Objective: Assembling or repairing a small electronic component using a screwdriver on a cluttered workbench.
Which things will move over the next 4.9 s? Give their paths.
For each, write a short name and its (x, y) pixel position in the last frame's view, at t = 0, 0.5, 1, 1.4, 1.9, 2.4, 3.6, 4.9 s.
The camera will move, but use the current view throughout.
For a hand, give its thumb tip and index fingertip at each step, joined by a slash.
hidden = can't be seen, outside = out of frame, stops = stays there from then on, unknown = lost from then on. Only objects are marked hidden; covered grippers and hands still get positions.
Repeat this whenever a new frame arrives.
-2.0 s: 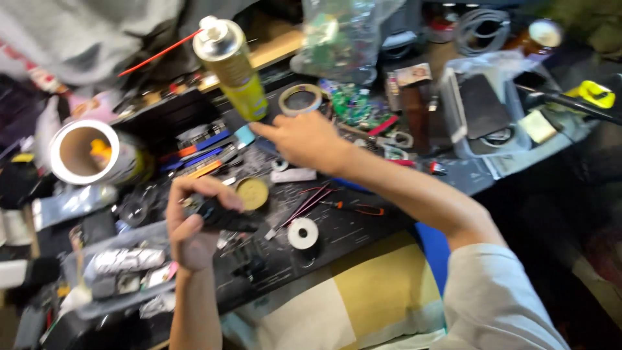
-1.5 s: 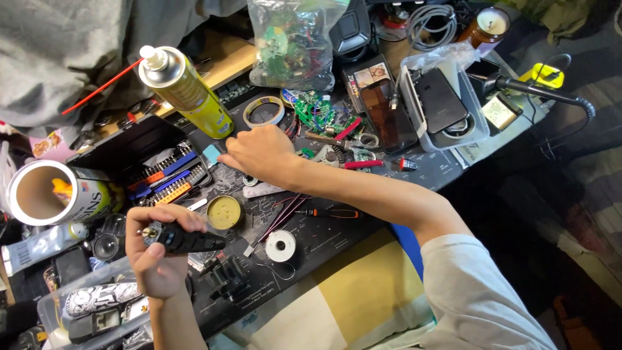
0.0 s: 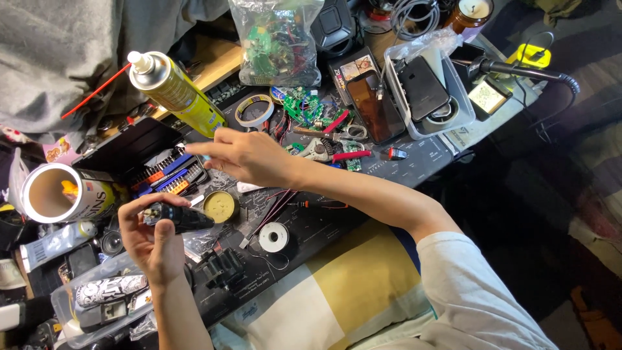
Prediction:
black hair trimmer body: (177, 217) (177, 222) (178, 219) (173, 224) (191, 248) (197, 252) (202, 254) (205, 255)
left hand: (165, 220)/(156, 199) (164, 227)/(158, 205) (156, 228)/(154, 203) (151, 250)/(163, 208) (198, 273)/(183, 237) (220, 268)/(194, 242) (223, 257)/(196, 244) (229, 255)/(197, 257)
right hand: (208, 158)/(186, 148) (343, 9)/(341, 19) (349, 23)/(338, 23) (226, 177)/(228, 171) (209, 238)/(194, 238) (212, 245)/(193, 247) (223, 250)/(210, 238) (227, 247)/(219, 237)

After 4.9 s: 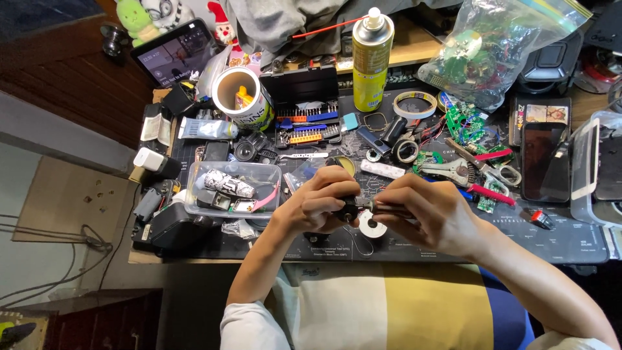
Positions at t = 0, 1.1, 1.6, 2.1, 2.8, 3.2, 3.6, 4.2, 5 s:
black hair trimmer body: (345, 208) (350, 208) (351, 208) (352, 210) (349, 214) (350, 210) (343, 189) (341, 192) (346, 193)
precision screwdriver with silver collar: (389, 208) (391, 211) (392, 209) (395, 211) (410, 213) (404, 210) (403, 203) (393, 203) (395, 200)
left hand: (362, 220)/(340, 206) (364, 222)/(343, 208) (366, 221)/(346, 206) (358, 217)/(347, 211) (358, 227)/(349, 203) (363, 222)/(346, 207) (354, 212)/(342, 179) (359, 210)/(344, 178) (363, 194)/(348, 173)
right hand: (377, 213)/(374, 201) (377, 214)/(375, 203) (380, 211)/(378, 208) (383, 215)/(380, 208) (392, 221)/(389, 216) (392, 210)/(390, 211) (384, 208)/(375, 191) (379, 202)/(364, 199) (376, 201)/(377, 187)

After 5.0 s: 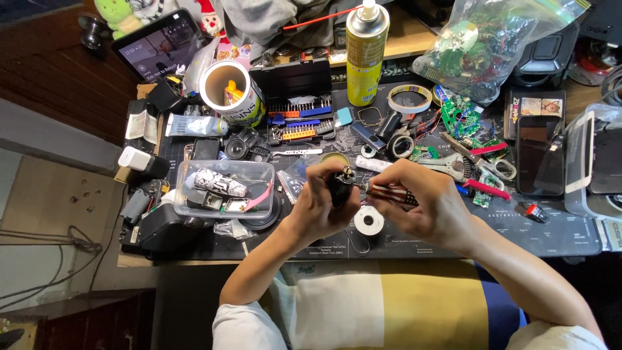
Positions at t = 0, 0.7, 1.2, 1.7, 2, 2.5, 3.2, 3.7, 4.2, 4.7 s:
black hair trimmer body: (340, 188) (338, 184) (337, 185) (336, 185) (337, 186) (337, 187) (248, 146) (174, 161) (111, 182) (105, 187)
precision screwdriver with silver collar: (391, 193) (387, 188) (386, 191) (380, 190) (381, 191) (383, 192) (380, 153) (328, 149) hidden hidden
left hand: (358, 188)/(342, 167) (356, 184)/(340, 169) (356, 183)/(340, 170) (353, 182)/(339, 170) (354, 183)/(340, 173) (354, 184)/(341, 176) (277, 145)/(240, 127) (178, 143)/(135, 136) (87, 172)/(102, 162) (80, 176)/(100, 167)
right hand: (372, 195)/(372, 181) (364, 196)/(367, 176) (364, 190)/(370, 176) (367, 192)/(368, 181) (369, 195)/(368, 183) (370, 195)/(367, 200) (368, 157)/(356, 148) (310, 153)/(306, 143) (257, 173)/(267, 178) (248, 191)/(258, 181)

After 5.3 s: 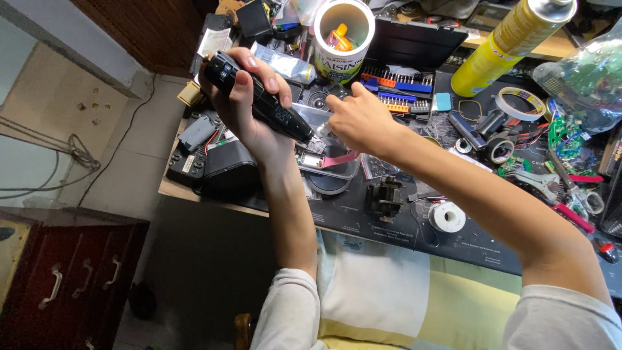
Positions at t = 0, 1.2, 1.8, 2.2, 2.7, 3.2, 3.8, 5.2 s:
black hair trimmer body: (257, 98) (325, 78) (360, 89) (405, 88) (431, 111) (443, 145) (447, 156) (449, 147)
precision screwdriver with silver collar: hidden hidden hidden (460, 113) (528, 97) (503, 140) (519, 149) (540, 165)
clear plastic box of trimmer parts: (313, 144) (296, 128) (302, 144) stops
left hand: (248, 76)/(251, 72) (294, 58)/(304, 20) (385, 83)/(353, 33) (430, 106)/(412, 52) (454, 128)/(443, 78) (476, 145)/(473, 130) (480, 155)/(474, 143) (474, 150)/(476, 133)
right hand: (332, 129)/(348, 133) (334, 128)/(340, 126) (357, 124)/(361, 111) (432, 112)/(434, 109) (494, 91)/(488, 92) (465, 144)/(467, 144) (486, 151)/(477, 150) (514, 160)/(510, 154)

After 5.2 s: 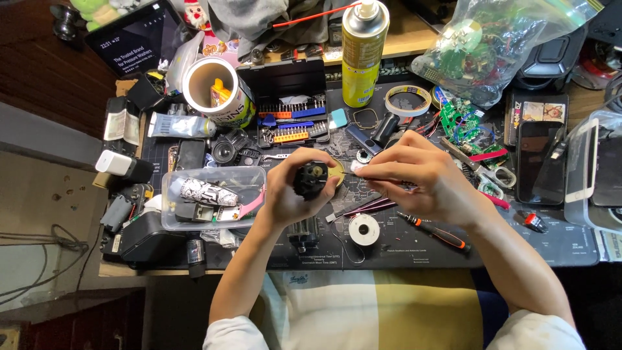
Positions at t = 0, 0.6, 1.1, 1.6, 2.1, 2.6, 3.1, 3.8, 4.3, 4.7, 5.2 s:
black hair trimmer body: (310, 180) (321, 181) (325, 179) (326, 165) (316, 160) (310, 167) (309, 163) (312, 164) (319, 165) (307, 169) (316, 173)
left hand: (337, 175)/(327, 162) (321, 179)/(339, 153) (310, 174)/(340, 146) (318, 163)/(331, 130) (307, 154)/(322, 125) (278, 150)/(331, 151) (286, 150)/(326, 142) (300, 155)/(328, 140) (304, 158)/(332, 138) (287, 155)/(332, 147) (296, 168)/(333, 144)
right hand: (369, 178)/(358, 176) (368, 183)/(365, 174) (372, 175)/(370, 172) (374, 169)/(371, 163) (375, 174)/(374, 167) (374, 179)/(373, 171) (369, 182)/(369, 173) (368, 179)/(368, 170) (373, 174)/(372, 164) (376, 175)/(376, 166) (382, 181)/(384, 168)

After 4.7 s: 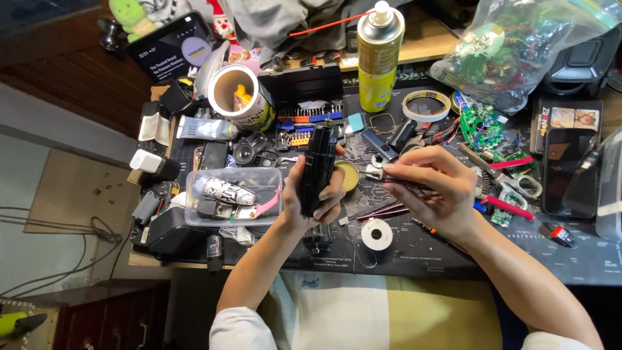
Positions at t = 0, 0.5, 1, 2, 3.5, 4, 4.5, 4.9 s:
black hair trimmer body: (319, 170) (327, 175) (341, 173) (352, 157) (344, 151) (346, 152) stops
precision screwdriver with silver collar: (402, 180) (409, 181) (421, 178) (423, 176) (390, 185) (391, 185) (390, 191) (385, 191)
left hand: (300, 156)/(344, 150) (308, 169)/(345, 147) (329, 183)/(345, 150) (355, 188)/(339, 130) (359, 185)/(345, 140) (360, 188)/(344, 140) (361, 190)/(346, 144) (355, 187)/(343, 143)
right hand: (385, 178)/(384, 168) (390, 184)/(392, 171) (401, 181)/(405, 168) (403, 175)/(409, 164) (372, 183)/(370, 184) (376, 182)/(370, 187) (373, 184)/(369, 184) (369, 187)/(364, 185)

